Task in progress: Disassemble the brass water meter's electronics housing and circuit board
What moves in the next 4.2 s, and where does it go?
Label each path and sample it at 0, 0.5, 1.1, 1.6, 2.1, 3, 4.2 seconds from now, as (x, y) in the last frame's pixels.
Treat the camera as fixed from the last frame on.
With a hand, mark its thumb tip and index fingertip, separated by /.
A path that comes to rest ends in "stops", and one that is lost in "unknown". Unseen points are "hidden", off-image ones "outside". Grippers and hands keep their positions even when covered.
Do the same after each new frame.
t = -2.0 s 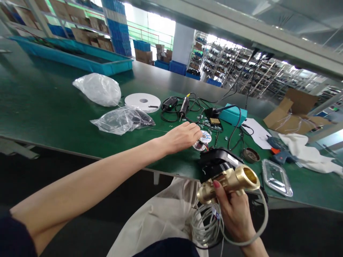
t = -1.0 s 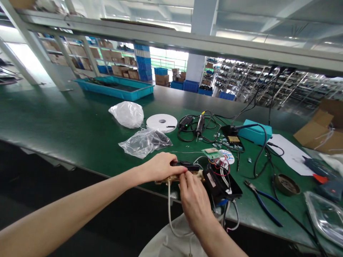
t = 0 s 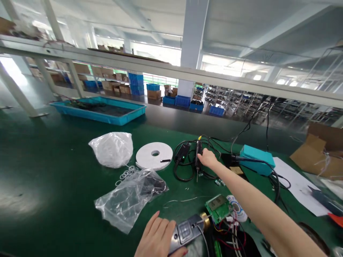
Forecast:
brass water meter body: (182, 236) (184, 232) (186, 237) (184, 241) (180, 245) (186, 245) (187, 238)
black electric screwdriver: (198, 155) (205, 144) (224, 160) (235, 182) (220, 177) (244, 177) (238, 172)
black plastic mounting bracket: (185, 232) (185, 230) (186, 233) (183, 234) (176, 237) (187, 235) (189, 230)
left hand: (183, 247)/(178, 227) (188, 244)/(178, 225) (181, 246)/(178, 224) (184, 254)/(178, 232) (184, 254)/(176, 232) (186, 255)/(182, 231) (185, 251)/(182, 228)
right hand: (199, 149)/(202, 151) (203, 143)/(203, 145) (243, 136)/(215, 136) (216, 191)/(212, 174) (175, 203)/(185, 185) (208, 191)/(213, 178) (207, 184)/(210, 173)

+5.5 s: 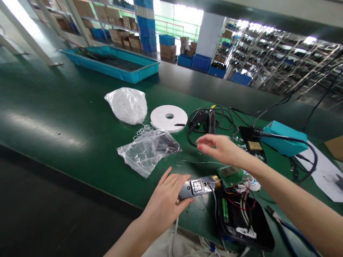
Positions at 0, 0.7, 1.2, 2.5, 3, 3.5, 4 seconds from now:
black plastic mounting bracket: (197, 186) (205, 187) (241, 166) (251, 145) (235, 143) (196, 140) (202, 142)
silver metal plate with holes: (185, 194) (191, 192) (197, 188) stops
grey sensor cables: (214, 200) (217, 190) (220, 181) (221, 159) (203, 165) (189, 170) (192, 165)
left hand: (190, 199)/(192, 180) (186, 198)/(190, 190) (189, 202)/(193, 189) (229, 161)/(231, 168) (200, 167)/(201, 181) (194, 152)/(196, 156) (192, 153)/(193, 159)
right hand: (198, 150)/(197, 145) (209, 203)/(202, 179) (238, 184)/(231, 157) (251, 167)/(230, 139) (233, 160)/(225, 145) (196, 151)/(191, 140) (200, 148)/(198, 142)

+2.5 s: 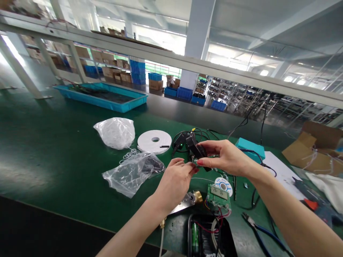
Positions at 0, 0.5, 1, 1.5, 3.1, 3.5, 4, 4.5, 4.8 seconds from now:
black electric screwdriver: (192, 136) (192, 136) (192, 136) (192, 136) (192, 136) (192, 136) (192, 136) (192, 136) (186, 146)
black plastic mounting bracket: (197, 151) (196, 153) (174, 155) (181, 158) (176, 153) (187, 149) (169, 162) stops
grey sensor cables: (192, 168) (180, 175) (171, 183) (174, 179) (166, 177) (156, 164) (152, 152) (119, 179) (105, 212)
left hand: (195, 167)/(198, 173) (177, 175)/(179, 188) (175, 166)/(177, 170) (173, 168)/(175, 174) (169, 167)/(167, 171) (156, 158)/(158, 163) (152, 151)/(155, 149) (121, 171)/(120, 173) (104, 211)/(104, 211)
right hand: (199, 164)/(191, 150) (195, 164)/(193, 156) (174, 163)/(171, 156) (178, 162)/(178, 159) (174, 164)/(174, 158) (182, 155)/(183, 154) (175, 162)/(177, 155) (194, 145)/(198, 145) (188, 147)/(193, 148)

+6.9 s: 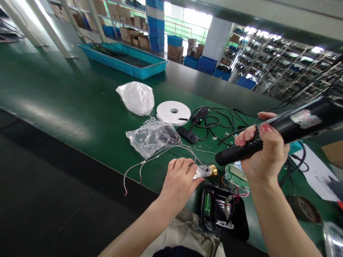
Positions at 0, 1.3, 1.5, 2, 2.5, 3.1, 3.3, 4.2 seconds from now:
black electric screwdriver: (279, 132) (292, 126) (299, 126) (329, 137) (315, 148) (285, 137) (289, 135) (324, 145)
left hand: (202, 179)/(199, 170) (209, 164)/(207, 168) (209, 166)/(205, 167) (205, 154)/(203, 159) (213, 163)/(208, 158) (208, 177)/(201, 170) (207, 178)/(202, 170) (208, 158)/(206, 160)
right hand: (262, 128)/(261, 122) (245, 125)/(253, 119) (247, 126)/(255, 117) (282, 128)/(293, 118) (269, 145)/(280, 132) (245, 138)/(254, 136) (243, 139)/(252, 136) (297, 134)/(308, 126)

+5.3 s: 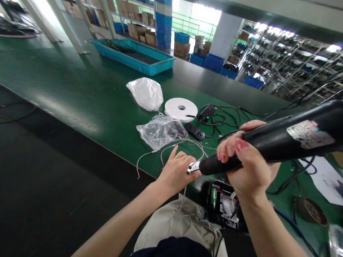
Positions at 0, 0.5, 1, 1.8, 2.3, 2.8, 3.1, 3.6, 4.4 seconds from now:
brass water meter body: (194, 170) (192, 170) (193, 171) (199, 169) (199, 169) (199, 168) (199, 167) (198, 170) (206, 167)
black electric screwdriver: (276, 143) (258, 128) (270, 132) (295, 120) (226, 110) (223, 116) (221, 118) stops
silver metal plate with holes: (195, 167) (192, 169) (193, 168) (201, 166) (201, 166) (201, 165) (201, 165) (200, 167) (222, 154)
grey sensor cables: (163, 148) (163, 148) (163, 148) (163, 148) (163, 148) (163, 148) (163, 148) (177, 142) (191, 126)
left hand: (198, 176)/(196, 168) (197, 173)/(193, 171) (193, 176)/(193, 176) (198, 154)/(199, 155) (198, 153)/(198, 153) (191, 163)/(192, 155) (189, 165)/(190, 156) (191, 177)/(193, 159) (204, 174)/(205, 168)
right hand: (236, 142)/(246, 131) (211, 135)/(218, 134) (222, 137)/(231, 129) (274, 114)/(279, 103) (220, 98)/(222, 104) unknown

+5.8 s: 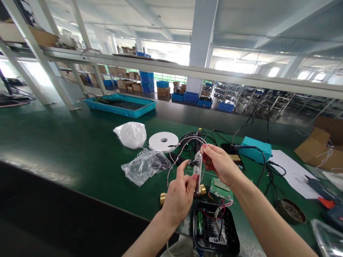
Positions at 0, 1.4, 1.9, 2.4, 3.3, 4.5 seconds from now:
silver metal plate with holes: (198, 170) (223, 159) (299, 186) (283, 240) stops
grey sensor cables: (182, 146) (167, 160) hidden hidden (219, 167) (231, 171)
left hand: (194, 174)/(190, 164) (169, 157)/(171, 163) unknown
right hand: (200, 144)/(202, 155) (223, 155)/(216, 154) (295, 185)/(285, 183) (268, 190)/(267, 178) (256, 188)/(242, 182) (248, 175)/(237, 175)

